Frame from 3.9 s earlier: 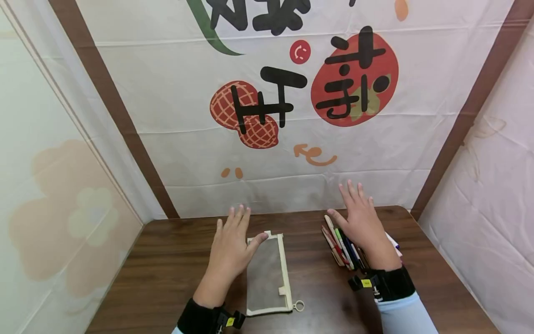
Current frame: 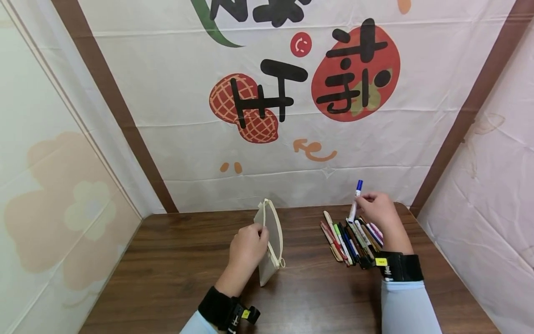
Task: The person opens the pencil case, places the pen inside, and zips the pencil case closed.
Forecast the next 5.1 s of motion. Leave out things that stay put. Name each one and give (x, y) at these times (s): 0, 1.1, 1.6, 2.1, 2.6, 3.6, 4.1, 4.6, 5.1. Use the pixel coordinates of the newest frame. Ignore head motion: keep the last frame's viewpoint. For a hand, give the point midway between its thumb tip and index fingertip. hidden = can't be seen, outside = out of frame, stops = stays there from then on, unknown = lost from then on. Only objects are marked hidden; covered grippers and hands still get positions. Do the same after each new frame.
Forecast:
white marker with blue cap: (355, 201) (281, 227) hidden hidden hidden hidden hidden hidden hidden
pale pink pen: (378, 232) (378, 232) (378, 232) (378, 232) (378, 232) (371, 223) (369, 220) (369, 220) (372, 212)
right hand: (343, 199) (270, 224) (272, 224) (295, 211) (326, 211) (363, 225) (365, 229) (365, 228) (365, 215)

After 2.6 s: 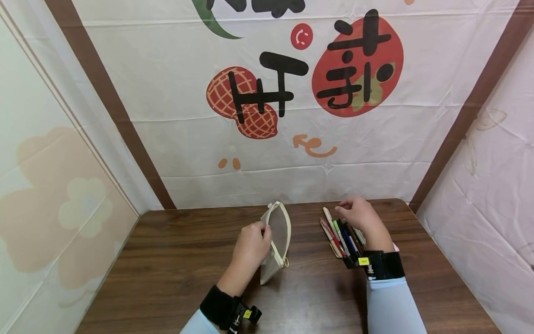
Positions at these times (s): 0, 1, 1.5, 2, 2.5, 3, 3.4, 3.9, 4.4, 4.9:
pale pink pen: (395, 248) (377, 227) (371, 220) (372, 220) (375, 211) (360, 208) (327, 210) (284, 227) (276, 238) (270, 236)
right hand: (326, 208) (363, 222) (365, 226) (365, 226) (365, 212) (351, 195) (320, 193) (281, 211) (270, 224) (285, 214)

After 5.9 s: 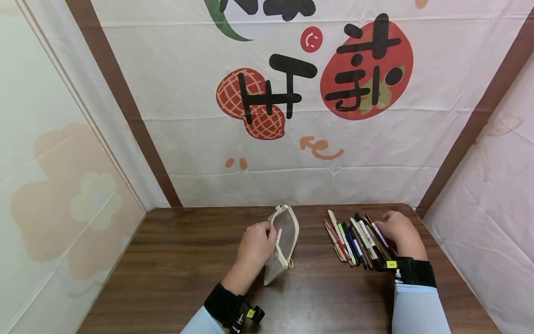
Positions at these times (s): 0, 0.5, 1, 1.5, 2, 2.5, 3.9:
magenta pen: (380, 231) (378, 229) (377, 228) (382, 226) (388, 216) (377, 221) (284, 234)
right hand: (369, 220) (373, 231) (371, 233) (373, 230) (380, 217) (363, 207) (275, 223)

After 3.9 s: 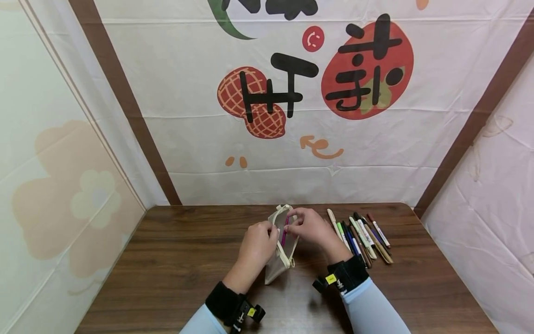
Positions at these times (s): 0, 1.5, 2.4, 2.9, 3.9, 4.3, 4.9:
white pen with brown cap: (379, 231) hidden (370, 224) (372, 224) (378, 218) (368, 209) (324, 212)
right hand: (274, 221) (350, 211) (363, 227) (363, 230) (368, 217) (357, 202) (315, 199)

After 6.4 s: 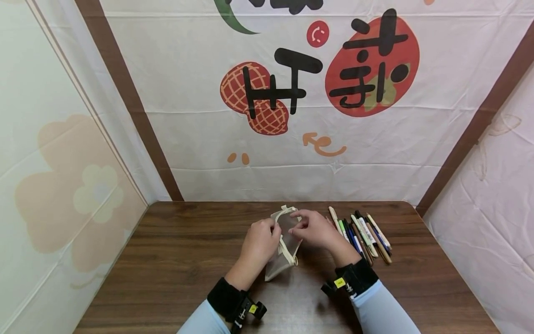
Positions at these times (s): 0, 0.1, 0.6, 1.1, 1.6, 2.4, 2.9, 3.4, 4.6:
slim cream pen: (380, 232) (380, 232) (380, 232) (380, 232) (380, 232) (372, 222) (372, 223) (376, 222) (369, 211)
right hand: (279, 222) (282, 220) (317, 206) (348, 208) (362, 218) (361, 226) (364, 224) (367, 223) (359, 194)

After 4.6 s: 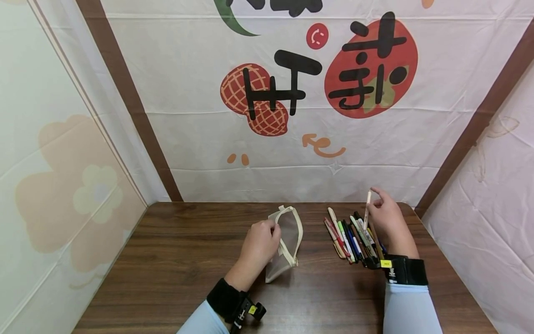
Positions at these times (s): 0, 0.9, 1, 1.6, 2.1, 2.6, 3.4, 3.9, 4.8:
slim cream pen: (367, 211) (320, 216) (313, 219) (292, 236) hidden hidden hidden hidden hidden
right hand: (358, 195) (313, 200) (307, 202) (284, 221) (296, 215) (329, 208) (362, 226) (361, 231) (364, 227)

